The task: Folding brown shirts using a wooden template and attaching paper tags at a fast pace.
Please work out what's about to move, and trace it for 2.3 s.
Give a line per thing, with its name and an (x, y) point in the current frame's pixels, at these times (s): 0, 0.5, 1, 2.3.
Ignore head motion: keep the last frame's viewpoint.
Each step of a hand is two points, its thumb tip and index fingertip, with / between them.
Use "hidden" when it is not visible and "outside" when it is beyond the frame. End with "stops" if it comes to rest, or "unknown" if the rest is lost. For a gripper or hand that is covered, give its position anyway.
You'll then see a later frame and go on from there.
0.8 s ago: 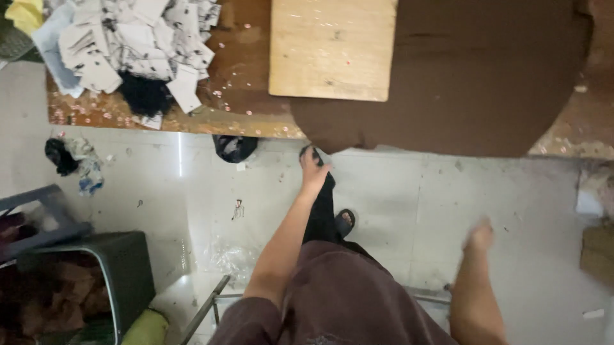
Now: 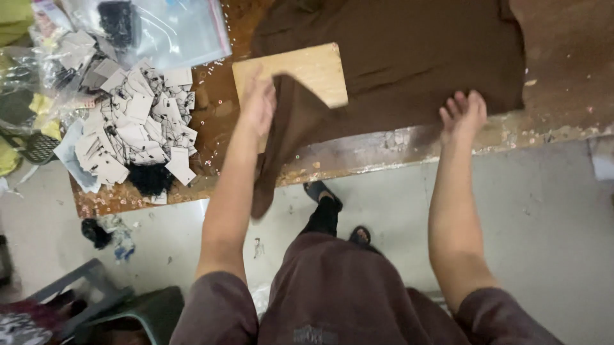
brown long-sleeved shirt: (403, 62) (406, 48) (402, 40) (387, 18)
left hand: (272, 83)/(260, 71) (280, 155)/(257, 148) (325, 143)/(305, 151) outside
right hand: (472, 97)/(476, 100) (460, 113)/(470, 103) (374, 140)/(366, 116) outside

